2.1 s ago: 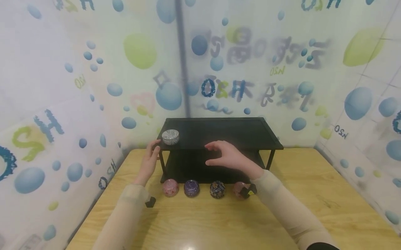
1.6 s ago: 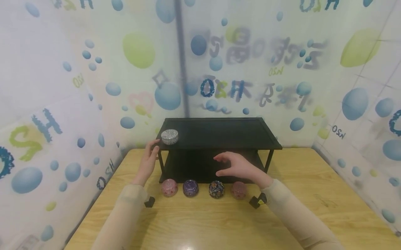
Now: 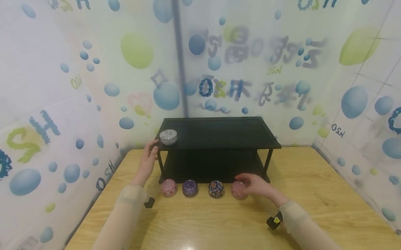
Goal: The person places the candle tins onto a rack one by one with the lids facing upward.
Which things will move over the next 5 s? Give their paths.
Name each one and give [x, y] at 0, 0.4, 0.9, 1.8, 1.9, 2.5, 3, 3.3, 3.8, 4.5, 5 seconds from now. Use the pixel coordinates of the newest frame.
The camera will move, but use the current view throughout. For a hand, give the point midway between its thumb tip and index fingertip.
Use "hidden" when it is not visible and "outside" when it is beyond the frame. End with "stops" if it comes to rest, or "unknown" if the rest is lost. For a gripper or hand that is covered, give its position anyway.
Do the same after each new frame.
pink patterned candle tin: [239, 190] [239, 189] [238, 189] [239, 184] [239, 183] [239, 179] [238, 177] [238, 176] [239, 175] stops
right hand: [235, 187] [234, 189] [233, 192] [234, 185] [234, 185] [233, 181] [234, 178] [234, 176] stops

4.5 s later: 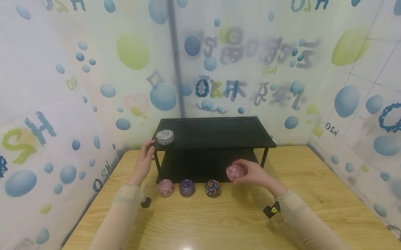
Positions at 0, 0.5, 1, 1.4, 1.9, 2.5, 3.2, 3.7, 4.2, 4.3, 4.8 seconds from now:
right hand: [230, 174] [231, 173] [230, 171] [231, 171] [232, 170] [232, 169] [232, 168] stops

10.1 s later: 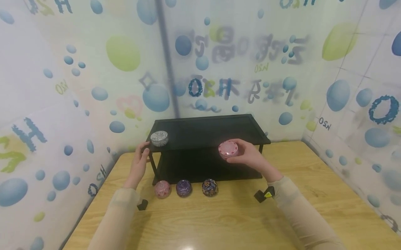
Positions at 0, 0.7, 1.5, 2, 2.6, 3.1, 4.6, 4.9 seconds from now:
pink patterned candle tin: [228, 150] [221, 146] [213, 140] [206, 139] [200, 138] [197, 135] [191, 134] [190, 135]
right hand: [223, 152] [216, 148] [208, 142] [202, 141] [195, 139] [193, 136] [187, 136] [186, 135]

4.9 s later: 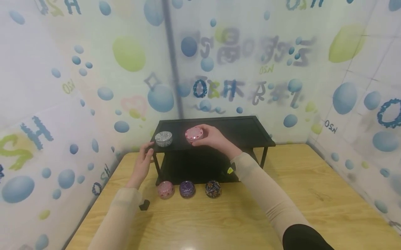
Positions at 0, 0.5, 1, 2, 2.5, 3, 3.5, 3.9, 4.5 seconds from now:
pink patterned candle tin: [194, 135] [193, 134] [191, 135] [186, 136] stops
right hand: [190, 136] [189, 136] [187, 136] [183, 137] [182, 137] [181, 137] [182, 138] [182, 138] [187, 137]

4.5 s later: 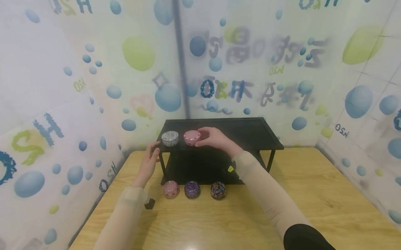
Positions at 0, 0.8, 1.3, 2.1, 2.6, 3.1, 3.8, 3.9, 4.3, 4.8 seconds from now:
dark multicolored floral candle tin: [218, 190] [218, 190] [218, 190] [219, 190] [218, 190] [218, 189] [219, 185] [220, 183] [218, 179] [217, 178]
right hand: [193, 137] [213, 154] [217, 175] [215, 188] [214, 189] [213, 189] [214, 185] [214, 183] [214, 178] [213, 178]

